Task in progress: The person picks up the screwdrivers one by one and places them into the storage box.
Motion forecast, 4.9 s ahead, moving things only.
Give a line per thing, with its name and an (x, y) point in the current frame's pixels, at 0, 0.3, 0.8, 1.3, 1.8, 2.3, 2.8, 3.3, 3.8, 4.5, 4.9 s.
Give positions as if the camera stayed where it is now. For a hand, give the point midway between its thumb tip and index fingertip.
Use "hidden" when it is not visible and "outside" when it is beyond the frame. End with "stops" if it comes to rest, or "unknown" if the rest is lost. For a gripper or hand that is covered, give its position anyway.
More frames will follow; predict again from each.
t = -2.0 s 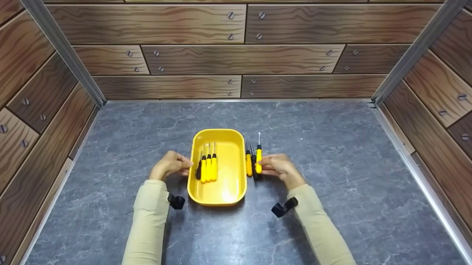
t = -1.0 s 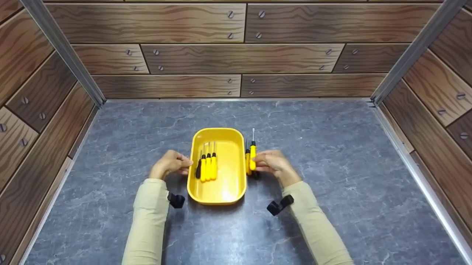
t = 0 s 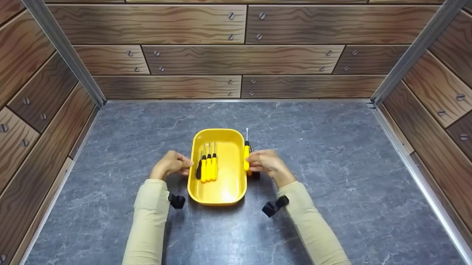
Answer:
yellow-handled screwdriver: (246, 152) (244, 152) (240, 152) (237, 154) (234, 154) (231, 155) (227, 156) (223, 156) (221, 157) (220, 159) (220, 161)
right hand: (252, 162) (250, 162) (247, 162) (244, 164) (241, 163) (238, 164) (233, 165) (230, 167) (228, 167) (229, 170) (231, 171)

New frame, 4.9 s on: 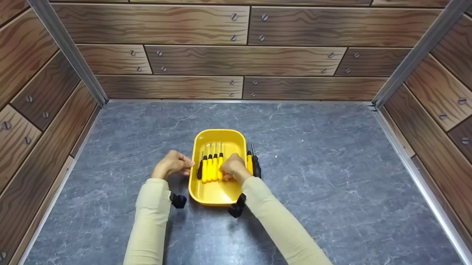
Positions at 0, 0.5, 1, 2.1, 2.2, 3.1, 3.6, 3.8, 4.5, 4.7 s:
right hand: (231, 172) (229, 171) (231, 171) (228, 171) (228, 172) (242, 169) (252, 165) (258, 164) (271, 165) (273, 165)

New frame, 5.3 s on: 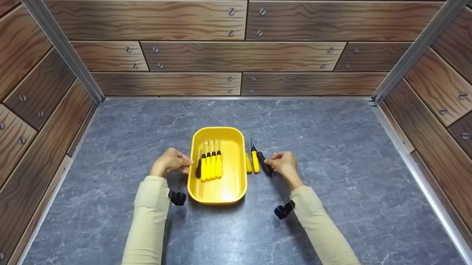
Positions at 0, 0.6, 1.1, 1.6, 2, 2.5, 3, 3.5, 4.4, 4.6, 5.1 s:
large black-handled screwdriver: (262, 159) (263, 159) (263, 159) (263, 160) (263, 159) (263, 156) (263, 154) (261, 153) (258, 154) (257, 153) (254, 150)
right hand: (273, 163) (270, 166) (269, 167) (270, 166) (272, 165) (272, 164) (270, 162) (270, 162) (263, 161) (261, 161) (258, 160)

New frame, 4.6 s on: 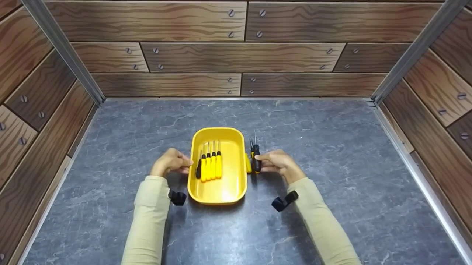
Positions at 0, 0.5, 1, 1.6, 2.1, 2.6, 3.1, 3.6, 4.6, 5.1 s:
large black-handled screwdriver: (257, 153) (254, 150) (250, 150) (242, 150) (237, 151) (235, 151) (230, 153) (227, 155) (223, 158) (224, 160)
right hand: (261, 162) (258, 160) (255, 160) (247, 160) (242, 161) (240, 161) (236, 163) (233, 165) stops

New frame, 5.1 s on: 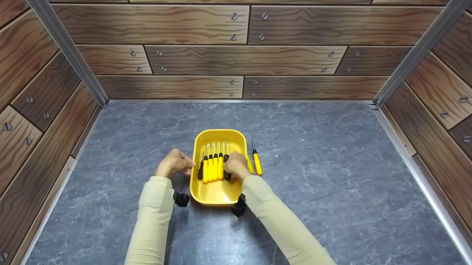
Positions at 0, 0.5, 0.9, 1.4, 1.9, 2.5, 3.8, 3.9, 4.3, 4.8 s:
right hand: (235, 167) (235, 169) (235, 168) (235, 166) (234, 165) (238, 164) (252, 158) (253, 158) (256, 159) (259, 160)

